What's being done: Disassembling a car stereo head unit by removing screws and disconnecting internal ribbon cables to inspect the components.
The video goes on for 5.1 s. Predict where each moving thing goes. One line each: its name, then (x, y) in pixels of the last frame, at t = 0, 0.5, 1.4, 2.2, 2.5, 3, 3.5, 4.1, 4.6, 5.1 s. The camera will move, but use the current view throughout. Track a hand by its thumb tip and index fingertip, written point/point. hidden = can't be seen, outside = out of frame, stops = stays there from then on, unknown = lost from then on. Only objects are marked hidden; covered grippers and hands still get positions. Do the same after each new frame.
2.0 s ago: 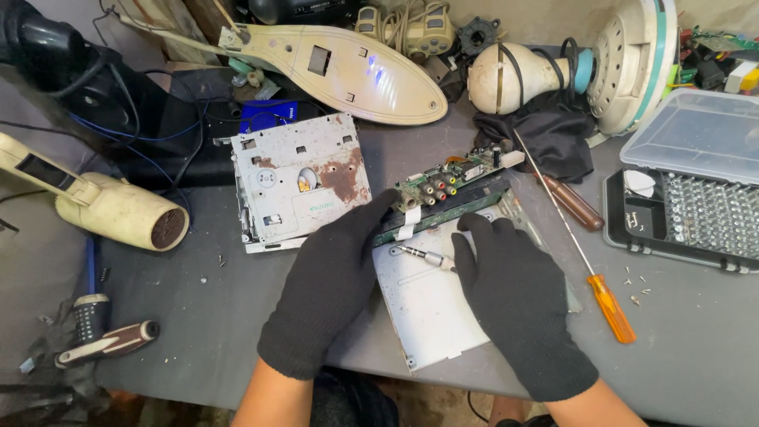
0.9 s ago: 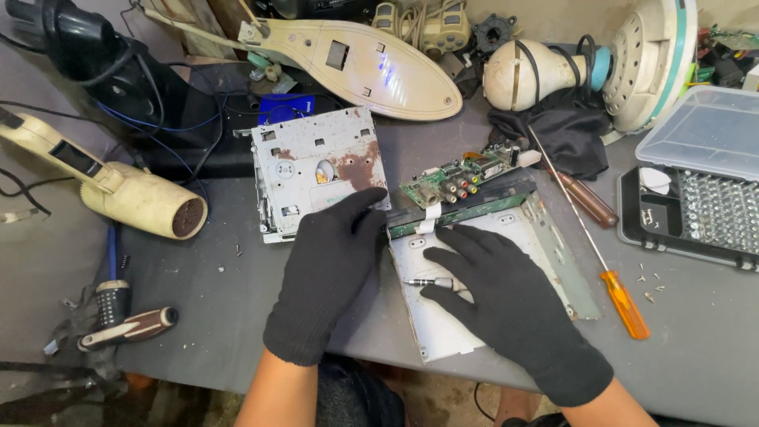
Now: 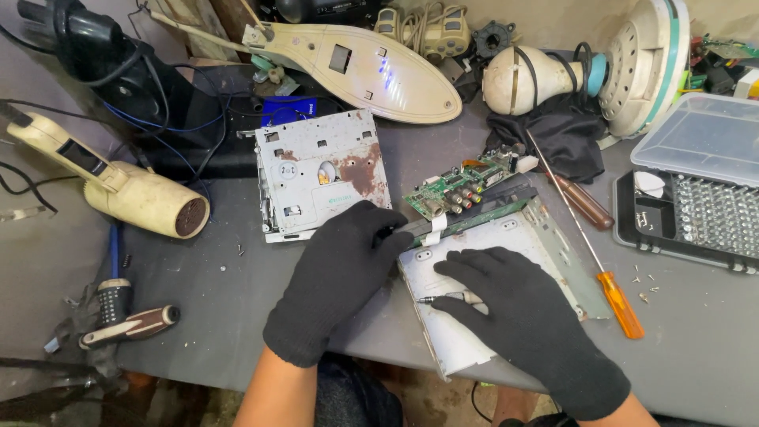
silver and black precision screwdriver: (470, 298) (470, 298) (470, 298) (476, 286) (471, 279) stops
left hand: (408, 231)/(406, 240) (418, 238)/(425, 229) (419, 238)/(423, 244) (407, 235)/(415, 224) (410, 233)/(422, 222) (413, 235)/(426, 224) (417, 231)/(429, 229) (418, 233)/(426, 225) stops
right hand: (436, 302)/(440, 265) (445, 289)/(442, 262) (451, 282)/(442, 262) (474, 297)/(468, 275) (461, 271)/(455, 269) (440, 253)/(441, 250) (440, 250)/(445, 254) (440, 251)/(445, 248) (489, 250)/(482, 226) (483, 251)/(479, 214)

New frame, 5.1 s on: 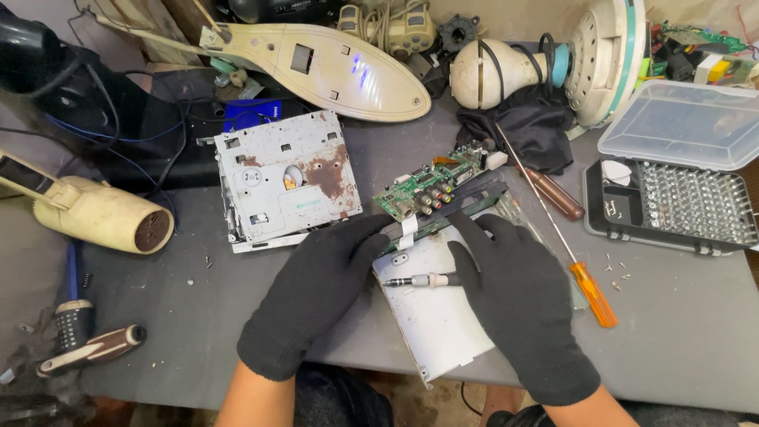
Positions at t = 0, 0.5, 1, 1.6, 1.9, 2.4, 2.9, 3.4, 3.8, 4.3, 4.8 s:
left hand: (388, 237)/(397, 222) (387, 237)/(399, 222) (393, 243)/(395, 229) (392, 242)/(394, 222) (393, 243)/(395, 223) (396, 241)/(401, 225) (396, 244)/(384, 255) (398, 242)/(393, 230) (384, 218)/(394, 229) (391, 216)/(389, 234) (443, 209)/(411, 203)
right hand: (458, 247)/(452, 210) (462, 244)/(459, 230) (471, 248)/(487, 205) (468, 250)/(479, 210) (461, 245)/(475, 207) (469, 236)/(472, 202) (469, 237)/(475, 204) (474, 243)/(481, 204) (516, 240)/(518, 207) (527, 244)/(522, 220) (464, 272)/(450, 248)

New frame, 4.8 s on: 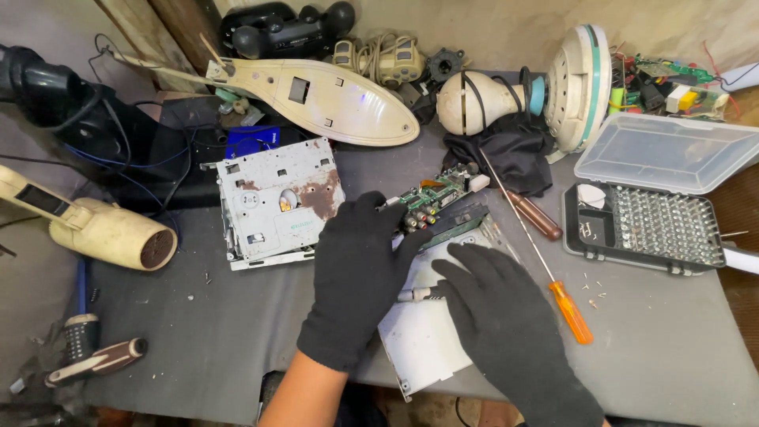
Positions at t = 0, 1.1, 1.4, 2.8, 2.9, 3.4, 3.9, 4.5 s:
green circuit board with RCA jacks: (429, 199) (455, 248) (460, 260) (449, 299) (450, 298) (455, 302) (448, 301) (446, 307)
left hand: (429, 229)/(401, 222) (418, 295)/(421, 273) (409, 305)/(411, 297) (406, 254)/(402, 230) (404, 253)/(403, 234) (400, 259)/(400, 243) (400, 260)/(401, 242) (398, 260)/(399, 248)
right hand: (449, 286)/(436, 265) (519, 241)/(543, 194) (509, 252)/(510, 222) (498, 274)/(489, 243) (497, 274)/(491, 239) (506, 288)/(506, 264) (490, 278)/(488, 248) (486, 284)/(479, 266)

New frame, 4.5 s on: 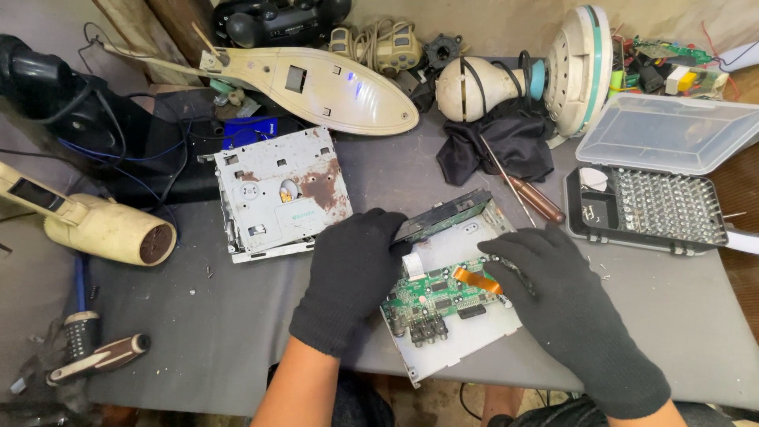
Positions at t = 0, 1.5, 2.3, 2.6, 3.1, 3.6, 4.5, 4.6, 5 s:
green circuit board with RCA jacks: (451, 293) (451, 289) (453, 295) (455, 291) (474, 273) (478, 272) (479, 279) (479, 282) (486, 282)
left hand: (402, 247)/(402, 235) (405, 235)/(414, 221) (409, 245)/(404, 242) (411, 244)/(408, 234) (425, 231)/(416, 212) (437, 337)/(449, 238) (459, 328)/(458, 229) (455, 326)/(456, 234) (455, 330)/(454, 239)
right hand: (491, 267)/(484, 250) (502, 261)/(484, 247) (503, 270)/(483, 264) (506, 266)/(496, 258) (537, 251)/(513, 244) (530, 244)/(505, 242) (545, 239)/(501, 249) (542, 241)/(502, 250) (580, 235)/(525, 218)

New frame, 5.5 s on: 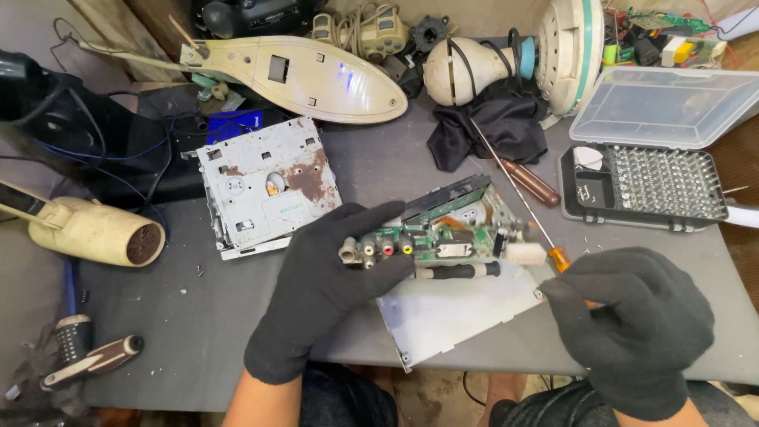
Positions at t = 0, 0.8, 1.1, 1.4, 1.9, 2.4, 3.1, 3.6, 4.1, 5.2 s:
green circuit board with RCA jacks: (439, 244) (448, 227) (442, 218) (435, 214) (452, 220) (455, 221) (457, 230) (450, 237) (448, 246) (463, 248)
silver and black precision screwdriver: (444, 272) (439, 283) (463, 287) (582, 256) (557, 254) (557, 265) (547, 244) hidden hidden hidden
left hand: (406, 262)/(403, 211) (419, 251)/(408, 207) (414, 240)/(406, 203) (407, 238)/(400, 203) (432, 245)/(417, 202) (437, 250)/(420, 203) (441, 263)/(422, 208) (436, 275)/(411, 214) (439, 301)/(405, 205) (421, 301)/(418, 219)
right hand: (549, 272)/(572, 286) (462, 292)/(448, 278) (482, 299)/(474, 279) (614, 282)/(595, 263) (567, 282)/(566, 253) (570, 291)/(560, 254) (532, 283)/(533, 253) (543, 241)/(540, 193) (517, 227)/(513, 204) (564, 234)/(537, 196)

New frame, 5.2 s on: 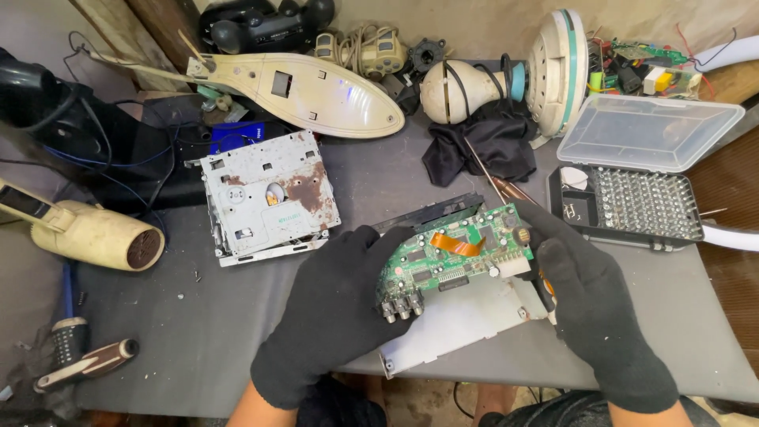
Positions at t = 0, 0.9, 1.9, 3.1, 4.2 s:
silver stereo chassis with black faceplate: (446, 288) (446, 288) (430, 290) stops
green circuit board with RCA jacks: (453, 255) (443, 269) (430, 279) (435, 279) (429, 287)
left hand: (412, 305)/(411, 227) (430, 339)/(418, 239) (366, 246)/(342, 301) (365, 247)/(343, 284) (367, 250)/(340, 282)
right hand: (547, 244)/(524, 208) (472, 286)/(468, 233) (477, 284)/(472, 229) (490, 298)/(476, 238) (467, 297)/(459, 243)

